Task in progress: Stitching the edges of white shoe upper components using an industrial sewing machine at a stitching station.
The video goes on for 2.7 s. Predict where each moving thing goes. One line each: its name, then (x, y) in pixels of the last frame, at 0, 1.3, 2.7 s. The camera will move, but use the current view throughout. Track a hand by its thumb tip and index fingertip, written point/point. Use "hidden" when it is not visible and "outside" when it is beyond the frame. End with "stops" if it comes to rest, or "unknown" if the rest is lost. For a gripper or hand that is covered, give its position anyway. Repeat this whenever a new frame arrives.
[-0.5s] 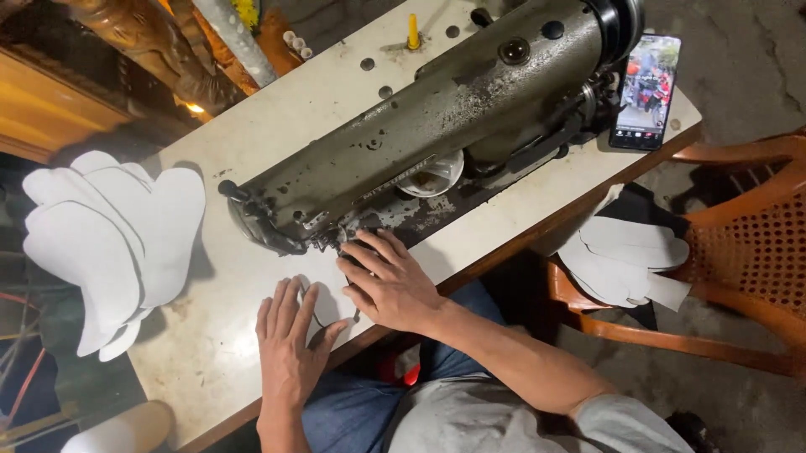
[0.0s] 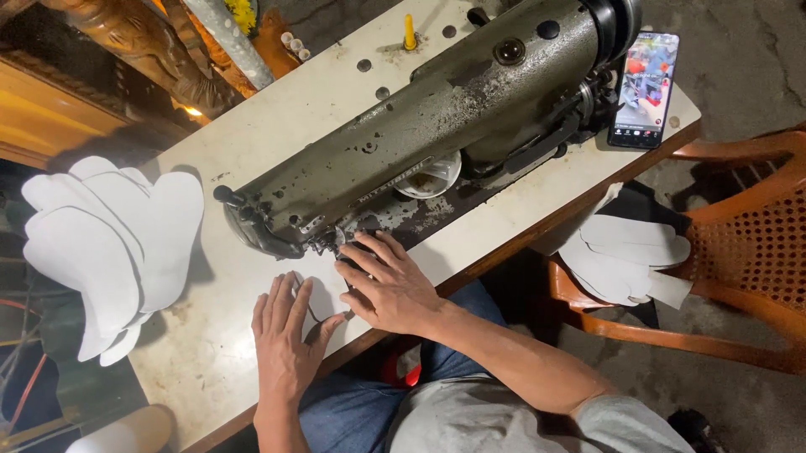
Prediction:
white shoe upper piece with black edge: (317, 276) (315, 274) (302, 261)
left hand: (343, 319)/(310, 281) (339, 298)/(302, 263) (326, 272)/(292, 238)

